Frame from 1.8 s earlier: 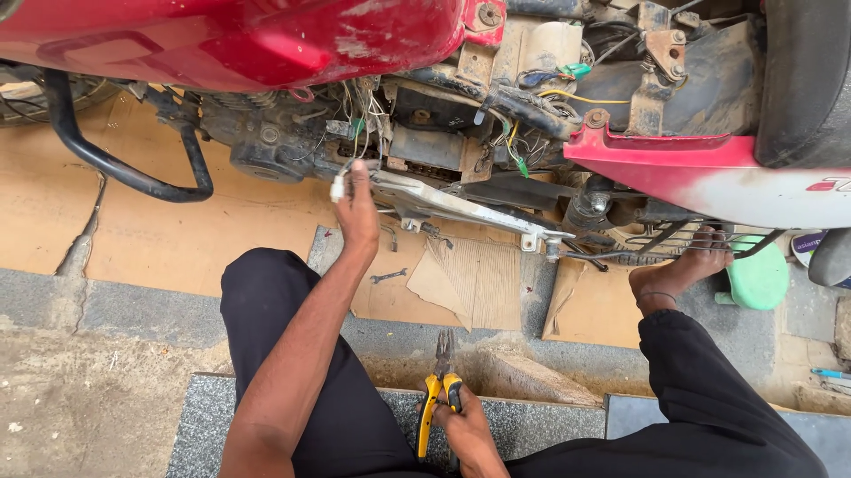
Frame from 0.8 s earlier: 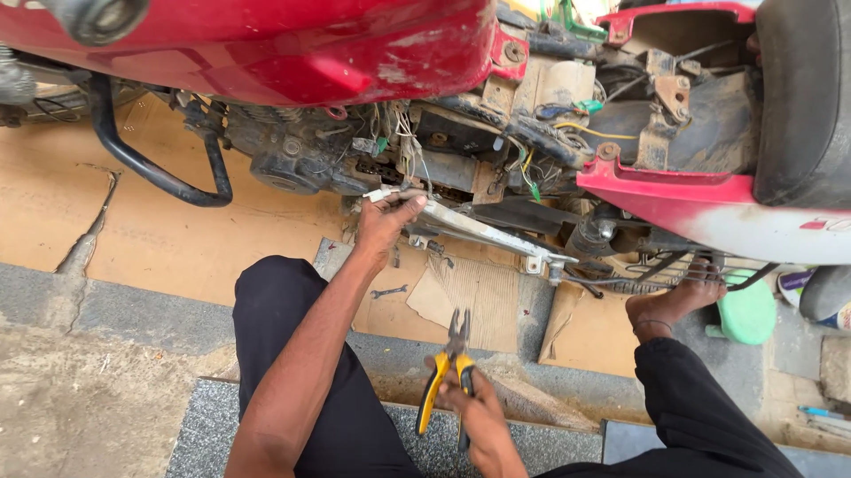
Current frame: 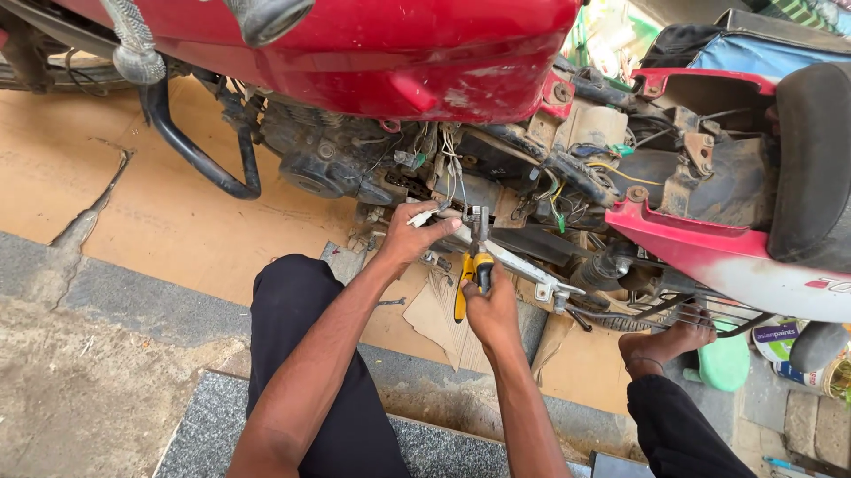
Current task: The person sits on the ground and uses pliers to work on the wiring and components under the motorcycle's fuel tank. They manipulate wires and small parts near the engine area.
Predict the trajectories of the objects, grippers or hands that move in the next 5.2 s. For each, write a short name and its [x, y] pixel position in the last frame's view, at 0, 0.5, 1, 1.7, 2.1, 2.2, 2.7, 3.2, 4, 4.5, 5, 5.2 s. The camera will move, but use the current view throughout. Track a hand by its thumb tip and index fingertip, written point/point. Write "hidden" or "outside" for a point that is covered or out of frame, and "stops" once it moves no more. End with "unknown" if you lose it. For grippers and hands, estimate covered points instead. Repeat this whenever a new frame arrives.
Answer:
yellow and black pliers: [476, 258] [462, 256] [460, 259] [461, 270] [464, 279] [460, 275] [457, 264] [456, 264] [447, 301] [450, 311] [456, 285] [458, 282]
left hand: [458, 225]/[452, 213] [460, 227]/[453, 220] [457, 231]/[452, 226] [456, 230]/[449, 223] [454, 229]/[449, 220] [455, 231]/[444, 216] [458, 238]/[450, 229] [459, 238]/[450, 226] [453, 231]/[443, 217] [446, 224]/[444, 207] [450, 228]/[446, 230] [450, 229]/[447, 227]
right hand: [464, 282]/[478, 257] [446, 272]/[458, 254] [443, 270]/[453, 256] [443, 283]/[453, 274] [444, 292]/[452, 281] [443, 289]/[451, 274] [440, 277]/[446, 263] [440, 274]/[447, 258] [431, 311]/[432, 300] [440, 330]/[437, 307] [445, 299]/[444, 282] [444, 295]/[442, 283]

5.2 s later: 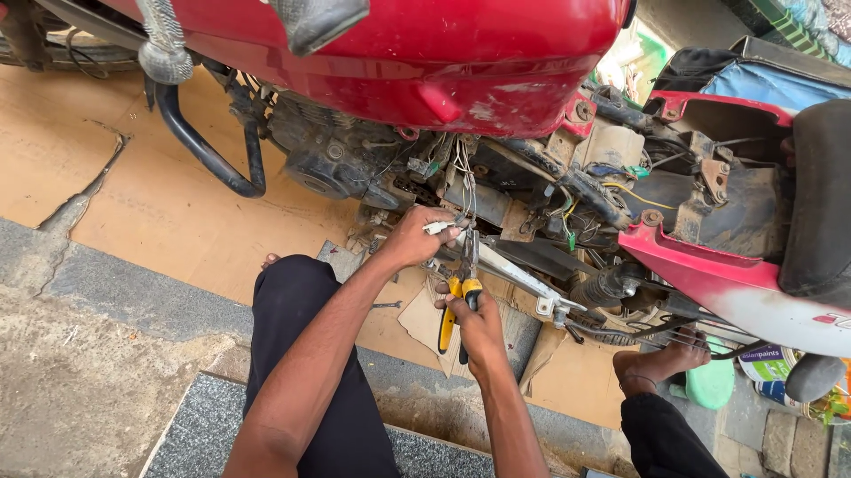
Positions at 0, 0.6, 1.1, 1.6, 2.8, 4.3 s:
yellow and black pliers: [464, 287] [466, 285] [465, 285] [459, 287] [452, 289] [437, 353]
wire bundle with white connector: [437, 227] [436, 227] [438, 231] [435, 229] [426, 219] [408, 202]
left hand: [459, 233]/[456, 231] [455, 233]/[452, 234] [441, 235]/[444, 228] [432, 235]/[445, 225] [455, 226]/[444, 218] [449, 214]/[448, 210]
right hand: [450, 298]/[448, 286] [449, 294]/[455, 284] [448, 291]/[454, 294] [443, 294]/[456, 285] [440, 297]/[455, 287] [424, 360]/[431, 343]

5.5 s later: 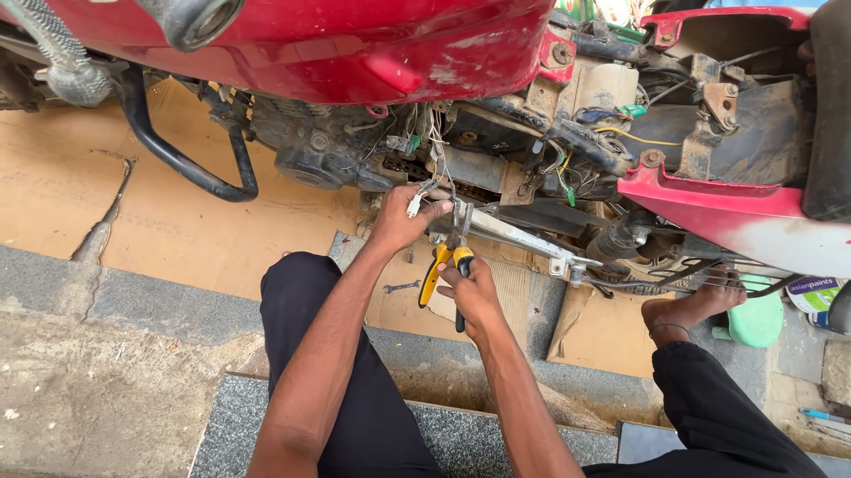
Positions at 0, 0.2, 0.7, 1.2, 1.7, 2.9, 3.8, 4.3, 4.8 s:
yellow and black pliers: [452, 254] [449, 253] [450, 245] [451, 241] [455, 244] [449, 243] [450, 233] stops
wire bundle with white connector: [416, 202] [414, 203] [424, 207] [434, 216] [438, 218] stops
left hand: [448, 207]/[445, 196] [449, 206]/[447, 195] [453, 206]/[446, 199] [450, 209]/[445, 196] [439, 211]/[437, 195] [440, 206]/[436, 199] [435, 208]/[437, 194] stops
right hand: [441, 266]/[443, 252] [437, 264]/[442, 249] [438, 257]/[445, 247] [437, 252]/[442, 239] [439, 249]/[443, 238] [437, 256]/[441, 232] [436, 246]/[444, 224] [437, 246]/[441, 227] [433, 242]/[437, 230]

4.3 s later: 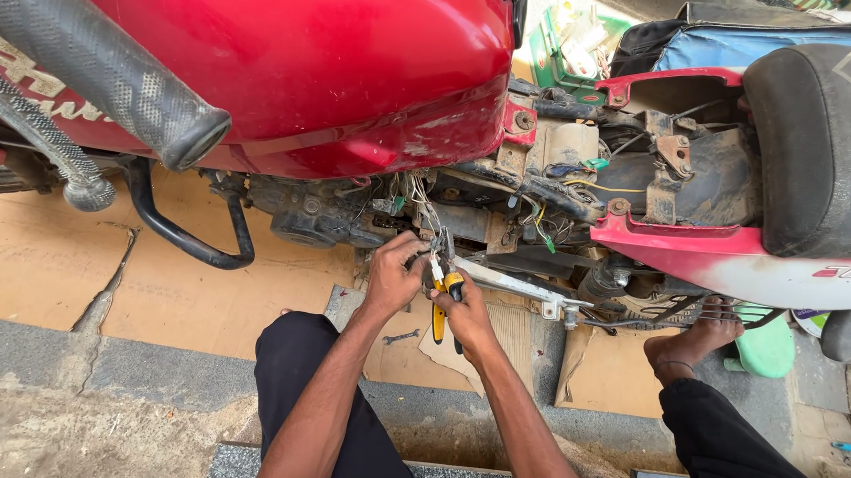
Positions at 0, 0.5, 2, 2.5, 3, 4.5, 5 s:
yellow and black pliers: [445, 281] [444, 284] [443, 301] [451, 326] [443, 309] stops
wire bundle with white connector: [436, 264] [435, 264] [425, 273] [422, 264] [423, 270] stops
right hand: [432, 295]/[436, 276] [428, 291]/[432, 279] [422, 302]/[430, 302] [436, 329]/[433, 324] [427, 322]/[428, 313] [422, 316]/[428, 310] [423, 314]/[427, 312]

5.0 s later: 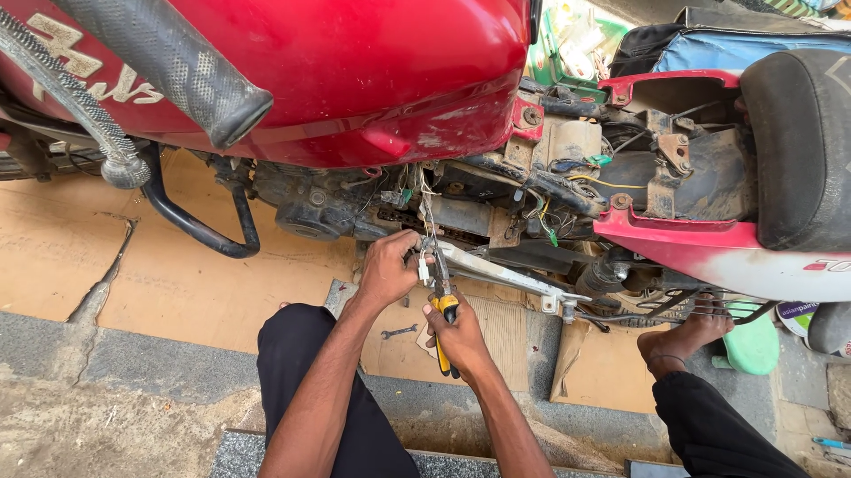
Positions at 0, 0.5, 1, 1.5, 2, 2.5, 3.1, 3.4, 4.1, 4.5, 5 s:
yellow and black pliers: [443, 303] [440, 306] [442, 312] [443, 317] [446, 333] [457, 379] [481, 417] [480, 417] [458, 390] [451, 305] [447, 267]
wire bundle with white connector: [423, 267] [430, 265] [431, 261] [431, 261] [430, 266] [397, 257] [405, 267] [399, 258] [405, 240] [414, 233] [421, 231]
left hand: [429, 257]/[420, 247] [406, 259]/[419, 249] [405, 257]/[418, 249] [408, 259]/[421, 251] [418, 271]/[434, 255] [396, 262]/[408, 251] [418, 264]/[416, 256] [417, 260]/[414, 249] [427, 244]/[426, 233] [435, 239]/[434, 233] [442, 239]/[439, 233]
right hand: [424, 307]/[428, 305] [422, 308]/[427, 310] [421, 316]/[422, 317] [426, 319]/[419, 316] [433, 337]/[423, 334] [437, 382]/[434, 389] [469, 431]/[461, 407] [468, 431]/[462, 409] [452, 399]/[445, 383] [442, 316]/[441, 308] [438, 278]/[438, 269]

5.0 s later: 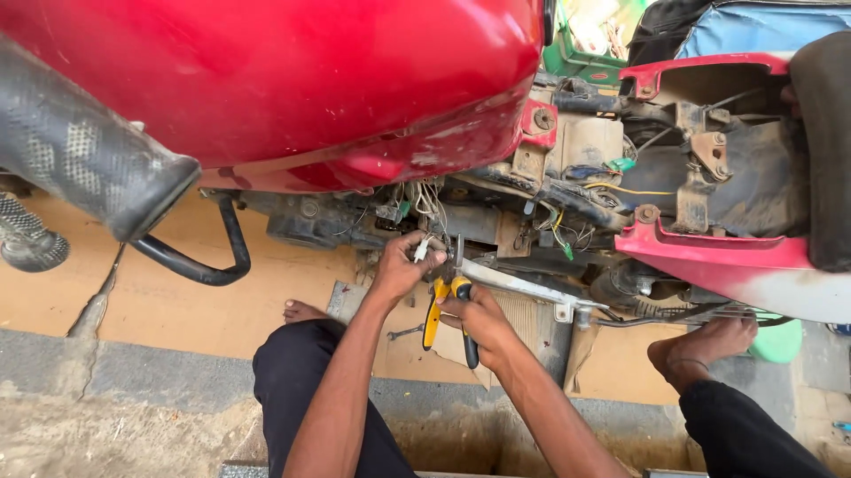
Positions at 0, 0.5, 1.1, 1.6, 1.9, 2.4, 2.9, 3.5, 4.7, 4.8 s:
yellow and black pliers: [451, 287] [456, 280] [456, 284] [461, 284] [462, 288] [458, 296] [457, 296] [460, 296] stops

